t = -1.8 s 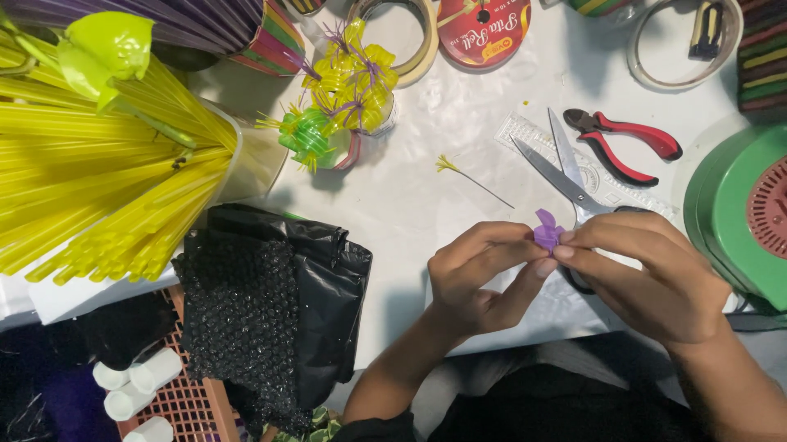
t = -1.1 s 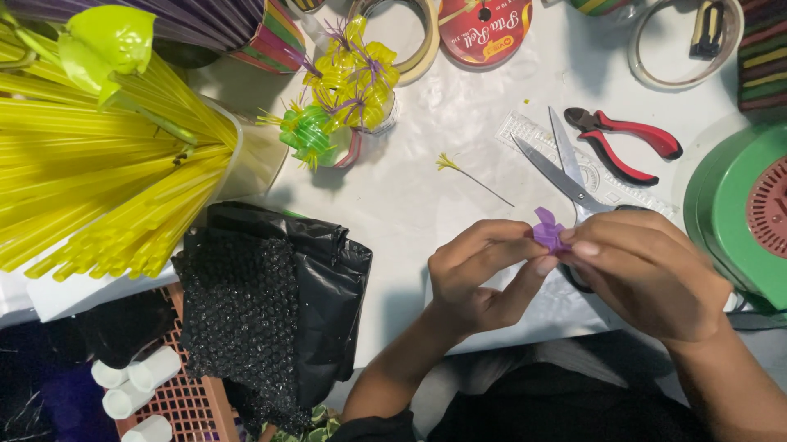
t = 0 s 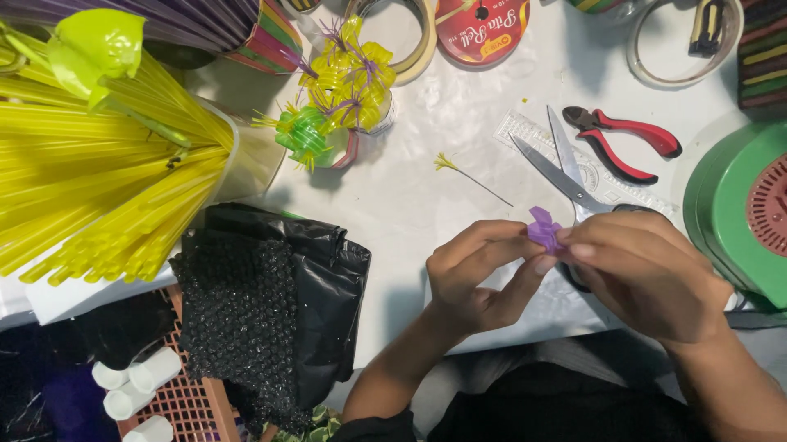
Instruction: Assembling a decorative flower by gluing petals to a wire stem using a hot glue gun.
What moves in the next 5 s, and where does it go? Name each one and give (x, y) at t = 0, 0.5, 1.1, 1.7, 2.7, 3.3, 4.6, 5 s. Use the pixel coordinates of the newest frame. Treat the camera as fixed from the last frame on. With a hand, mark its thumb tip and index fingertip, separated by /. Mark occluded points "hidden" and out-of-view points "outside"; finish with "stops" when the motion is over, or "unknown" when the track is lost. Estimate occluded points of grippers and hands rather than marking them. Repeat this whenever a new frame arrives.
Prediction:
purple plastic flower petals: (544, 230) (545, 227) (547, 220) (532, 218) (546, 214) (536, 216) stops
left hand: (545, 257)/(538, 242) (541, 252)/(541, 238) (545, 249)/(540, 232) (528, 238)/(524, 230) (538, 236)/(532, 233) (528, 236)/(525, 225) (530, 231)/(521, 231) (532, 229)/(520, 232)
right hand: (572, 259)/(575, 251) (571, 263)/(603, 256) (569, 254)/(598, 250) (586, 257)/(617, 238) (552, 228)/(612, 170) (549, 226)/(616, 176) stops

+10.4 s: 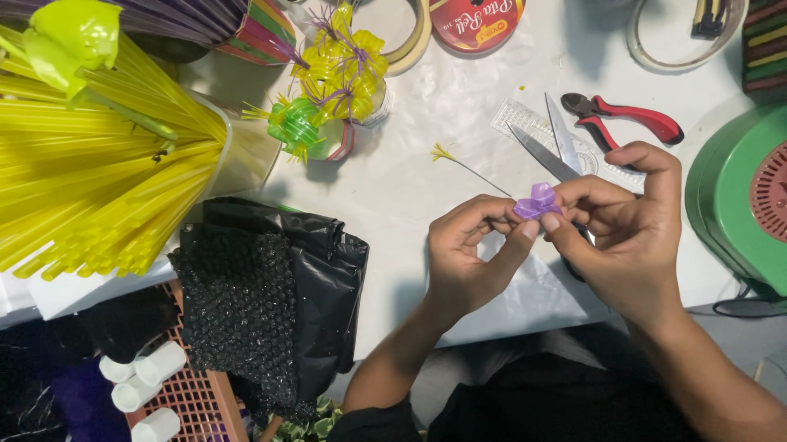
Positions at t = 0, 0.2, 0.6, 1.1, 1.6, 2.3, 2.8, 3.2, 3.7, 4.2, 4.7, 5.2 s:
purple plastic flower petals: (536, 201) (533, 203) (528, 206) (528, 207) (527, 207) (530, 208) (531, 209) (532, 208) (535, 206) (518, 198) (499, 189) (499, 189)
left hand: (532, 225)/(524, 220) (532, 225)/(524, 219) (527, 221)/(517, 222) (526, 224)/(516, 223) (523, 223)/(516, 221) (521, 226)/(516, 224) (528, 227)/(517, 224) (528, 225)/(517, 226) (526, 225)/(521, 223) (502, 215)/(502, 211) (453, 179)/(449, 167) (466, 176)/(465, 166)
right hand: (547, 219)/(608, 170) (542, 220)/(607, 173) (535, 223)/(607, 182) (536, 223)/(606, 179) (535, 223)/(604, 179) (539, 223)/(607, 177) (540, 225)/(604, 180) (540, 226)/(606, 182) (542, 224)/(608, 178) (587, 211)/(632, 189) (594, 221)/(633, 208) (583, 289)/(616, 267)

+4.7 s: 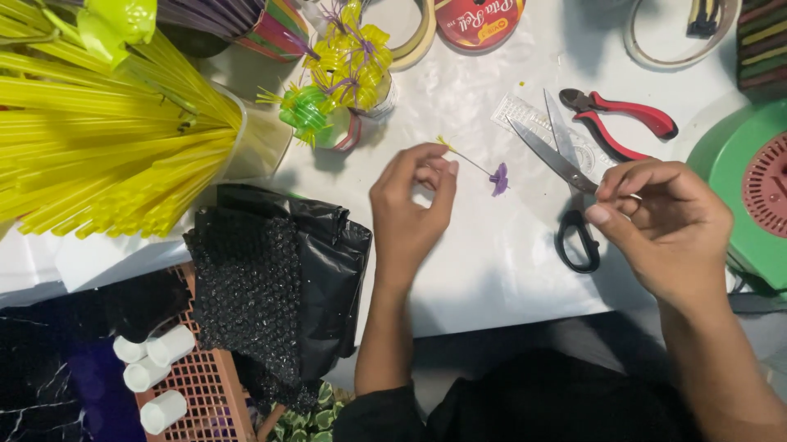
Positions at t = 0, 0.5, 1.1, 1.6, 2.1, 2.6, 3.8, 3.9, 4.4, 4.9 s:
left hand: (452, 167)/(449, 155) (464, 163)/(463, 152) (460, 160)/(457, 150) (567, 249)/(548, 224) (506, 227)/(518, 222) (463, 210)/(459, 231) (534, 263)/(503, 261) (533, 259)/(507, 256) (483, 240)/(469, 243) (518, 186)/(497, 173)
right hand: (588, 210)/(625, 197) (572, 270)/(606, 250) (599, 217)/(591, 224) (625, 231)/(574, 226) (595, 253)/(548, 239) (618, 228)/(574, 234) (553, 275)/(584, 271) (555, 272)/(589, 274) (575, 274)/(594, 274) (568, 218)/(575, 217)

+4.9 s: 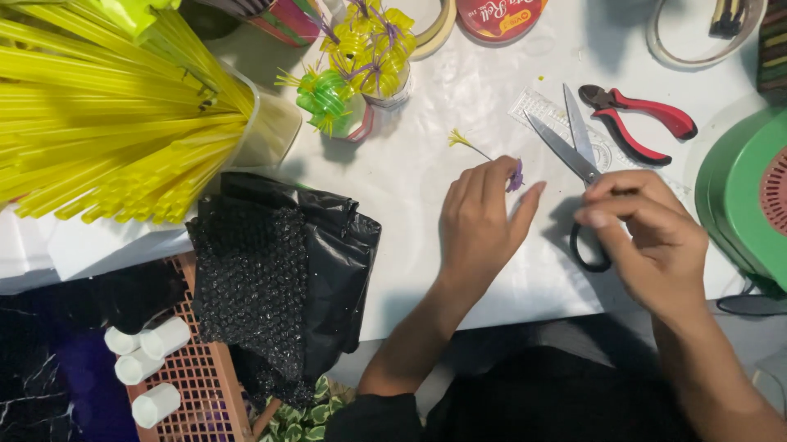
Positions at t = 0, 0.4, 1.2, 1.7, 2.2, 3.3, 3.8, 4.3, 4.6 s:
purple plastic flower petals: (515, 176) (509, 172) (505, 152) (532, 159) (535, 162) (529, 165) (530, 163) (534, 172) (533, 171)
wire stem with yellow stamen: (472, 147) (472, 147) (646, 111) (641, 152) (630, 154) (571, 158) (547, 153) (518, 160) (516, 162)
left hand: (537, 182)/(516, 167) (506, 179)/(490, 164) (508, 162)/(493, 140) (529, 172)/(520, 143) (536, 175)/(524, 143) (531, 178)/(524, 144) (538, 183)/(524, 146) (526, 195)/(519, 152) (526, 193)/(519, 150)
right hand: (587, 215)/(595, 215) (583, 205)/(595, 184) (612, 146)/(642, 134) (608, 164)/(615, 163) (594, 165)/(603, 162) (550, 169)/(559, 157) (550, 163)/(550, 152) (537, 193)/(533, 182) (540, 191)/(536, 180)

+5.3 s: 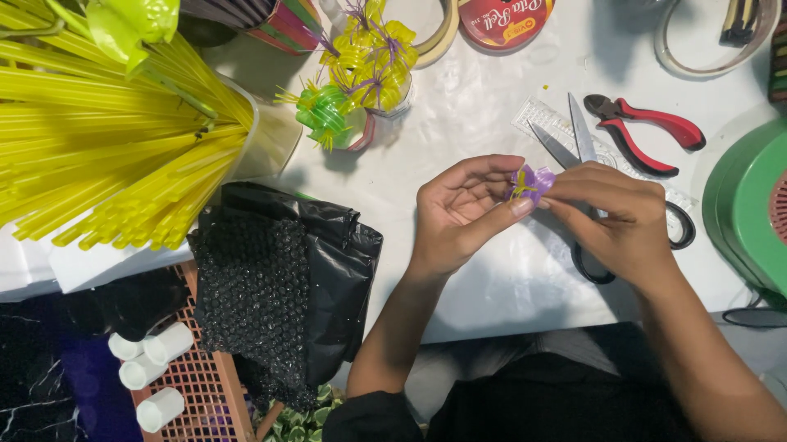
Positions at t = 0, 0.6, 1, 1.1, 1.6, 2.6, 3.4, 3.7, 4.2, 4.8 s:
purple plastic flower petals: (534, 184) (533, 183) (536, 191) (535, 193) (529, 191) (523, 175) stops
wire stem with yellow stamen: (523, 185) (529, 179) (540, 177) (539, 178) (529, 178) (524, 162) stops
left hand: (529, 209)/(520, 165) (518, 206)/(516, 162) (539, 212)/(514, 159) (536, 209)/(513, 163) (527, 200)/(507, 159) (519, 186)/(496, 153) (522, 185)/(495, 157) (522, 185)/(497, 155) (520, 182)/(496, 153) (527, 184)/(492, 151)
right hand: (541, 201)/(541, 191) (546, 196)/(542, 187) (536, 213)/(533, 200) (534, 216)/(531, 204) (528, 215)/(525, 202) (522, 202)/(520, 201) (522, 202)/(521, 205) (522, 206)/(517, 207) (517, 204)/(525, 195) (527, 199)/(527, 193)

